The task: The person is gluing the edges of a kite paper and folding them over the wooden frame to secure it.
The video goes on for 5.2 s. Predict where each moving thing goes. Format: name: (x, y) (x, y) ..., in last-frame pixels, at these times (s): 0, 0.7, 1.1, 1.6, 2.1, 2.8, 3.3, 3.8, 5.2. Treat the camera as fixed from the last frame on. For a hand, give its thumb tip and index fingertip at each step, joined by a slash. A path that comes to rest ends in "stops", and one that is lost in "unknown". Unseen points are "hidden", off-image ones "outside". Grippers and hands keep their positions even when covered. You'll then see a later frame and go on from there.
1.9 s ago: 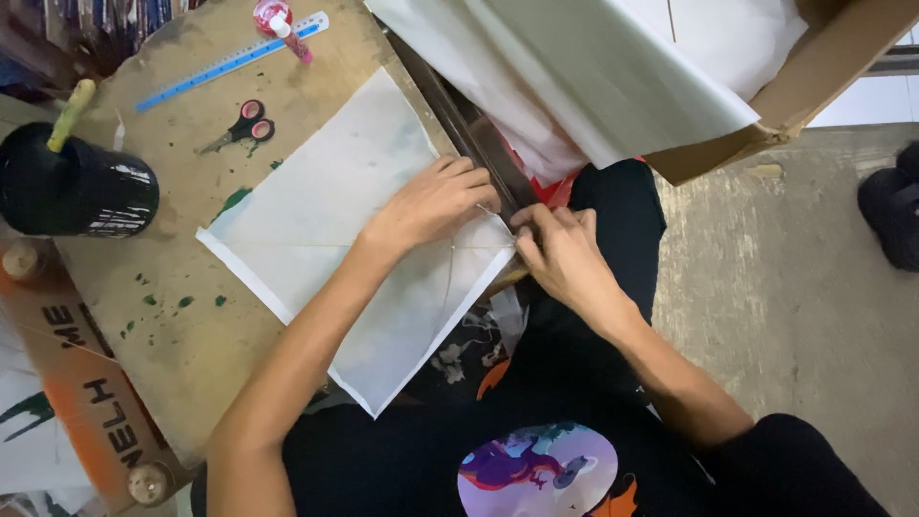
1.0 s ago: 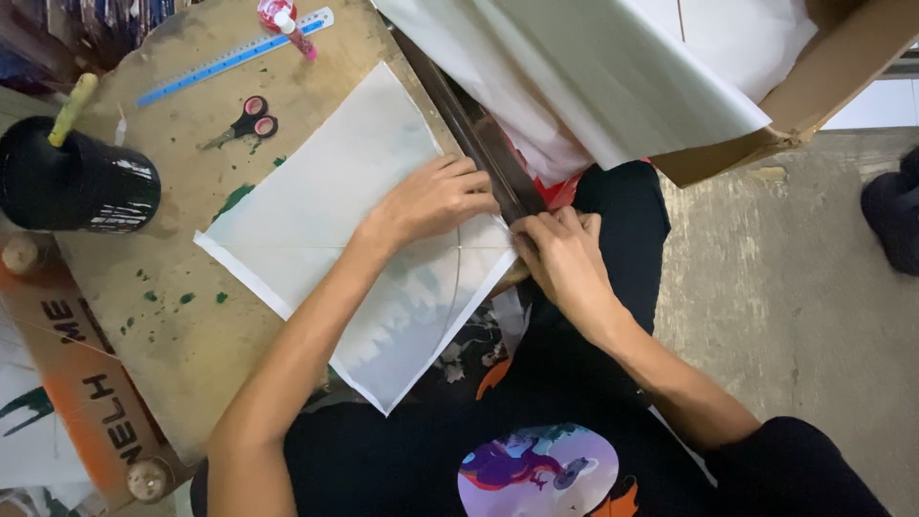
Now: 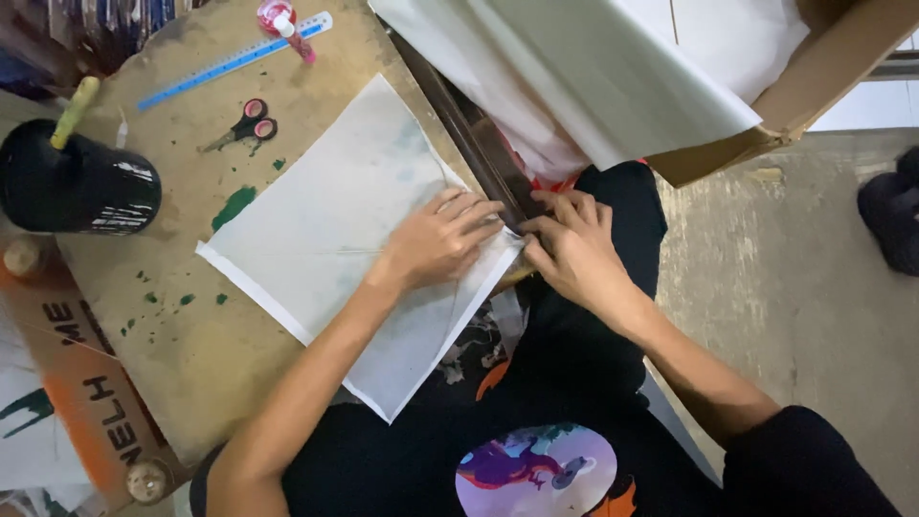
white paper kite: (368, 246) (368, 246) (366, 247) (368, 247) (372, 248) (381, 246) (391, 260) (406, 276) (414, 301)
left hand: (478, 243)/(499, 227) (524, 233)/(514, 230) (518, 237)/(510, 230) (493, 213)/(494, 205) (503, 223)/(498, 217) (480, 191)/(473, 188) (475, 185)/(470, 182) (464, 174)/(465, 167) (402, 119)/(399, 120)
right hand: (527, 243)/(525, 235) (540, 244)/(541, 235) (527, 239)/(532, 231) (514, 238)/(520, 236) (514, 237)/(522, 238) (512, 224)/(517, 230) (487, 224)/(485, 222) (478, 202)/(475, 203) (421, 162)/(424, 164)

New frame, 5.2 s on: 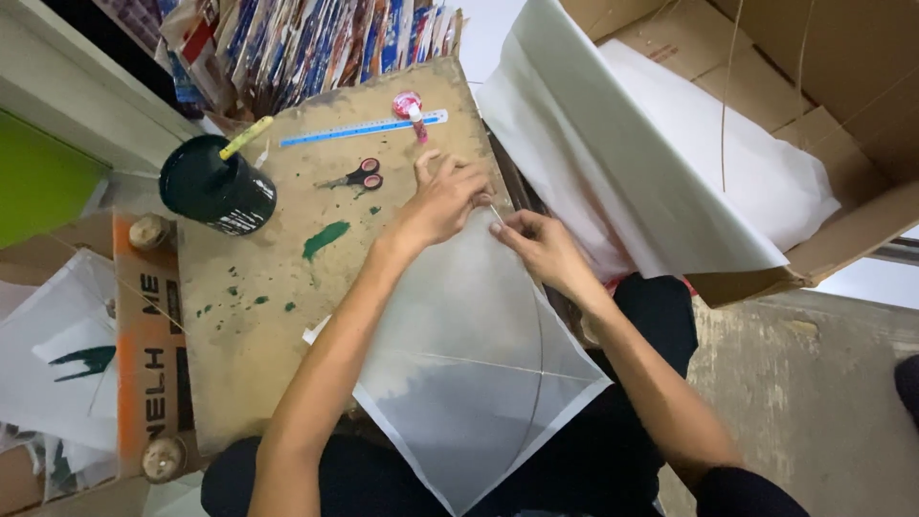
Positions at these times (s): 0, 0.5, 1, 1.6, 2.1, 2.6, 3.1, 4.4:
white paper kite: (459, 349) (454, 346) (443, 342) (417, 295) (409, 284) (409, 284) (410, 285) (429, 257)
left hand: (489, 200)/(486, 200) (468, 198)/(473, 191) (465, 197)/(466, 201) (274, 207)/(276, 206) (298, 297)/(244, 299) (405, 297)/(386, 266) (323, 244)/(310, 234) (407, 368)/(394, 365)
right hand: (497, 235)/(498, 238) (483, 214)/(487, 221) (470, 214)/(474, 216) (500, 223)/(499, 222) (450, 208)/(450, 181) (424, 287)/(426, 244) (523, 229)/(531, 213) (468, 403)/(476, 392)

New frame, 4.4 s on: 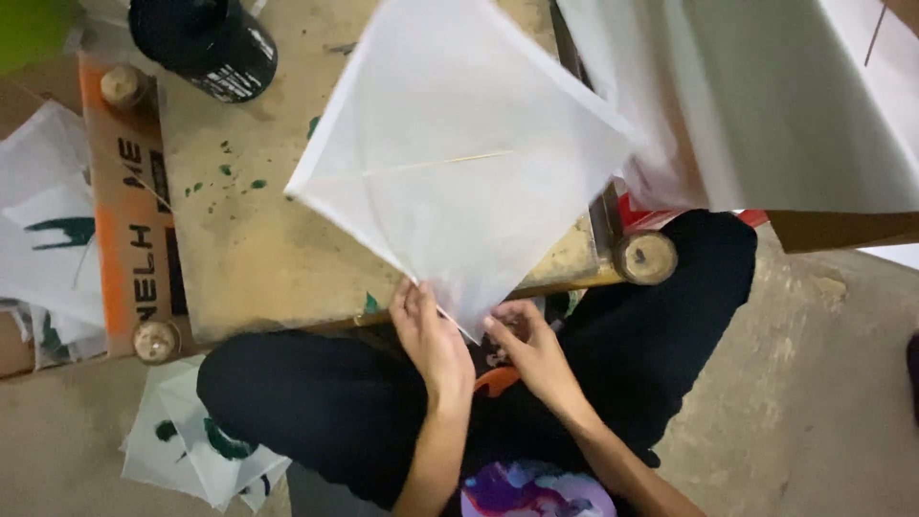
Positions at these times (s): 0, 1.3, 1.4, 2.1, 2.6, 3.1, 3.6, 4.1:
white paper kite: (459, 155) (485, 146) (486, 145) (469, 155) (462, 164) (459, 168) stops
left hand: (423, 280)/(408, 275) (590, 264)/(593, 259) (585, 267)/(593, 254) (574, 265)/(589, 256) (560, 205)/(571, 184) (525, 82)/(535, 63) (502, 92)/(523, 70) (530, 80)/(524, 55)
right hand: (485, 324)/(492, 313) (606, 262)/(604, 255) (609, 269)/(604, 261) (601, 272)/(598, 264) (596, 284)/(593, 269) (591, 287)/(588, 273) (591, 285)/(589, 274) (604, 277)/(599, 264)

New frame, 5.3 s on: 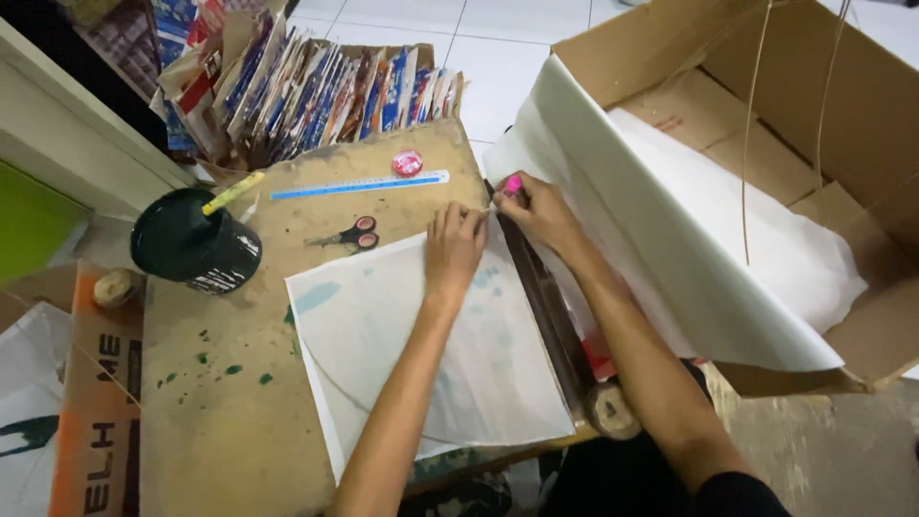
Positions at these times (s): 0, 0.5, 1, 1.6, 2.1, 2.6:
pink glue stick: (511, 188) (509, 188) (509, 204) (516, 218) (520, 230) (527, 243)
left hand: (483, 223)/(480, 220) (487, 225)/(483, 222) (498, 251)/(481, 223) (512, 281)/(491, 219) (515, 288)/(499, 256) (531, 320)/(504, 262)
right hand: (496, 198)/(506, 198) (497, 197)/(511, 200) (496, 215)/(512, 215) (506, 233)/(519, 232) (509, 251)/(522, 243) (519, 272)/(530, 261)

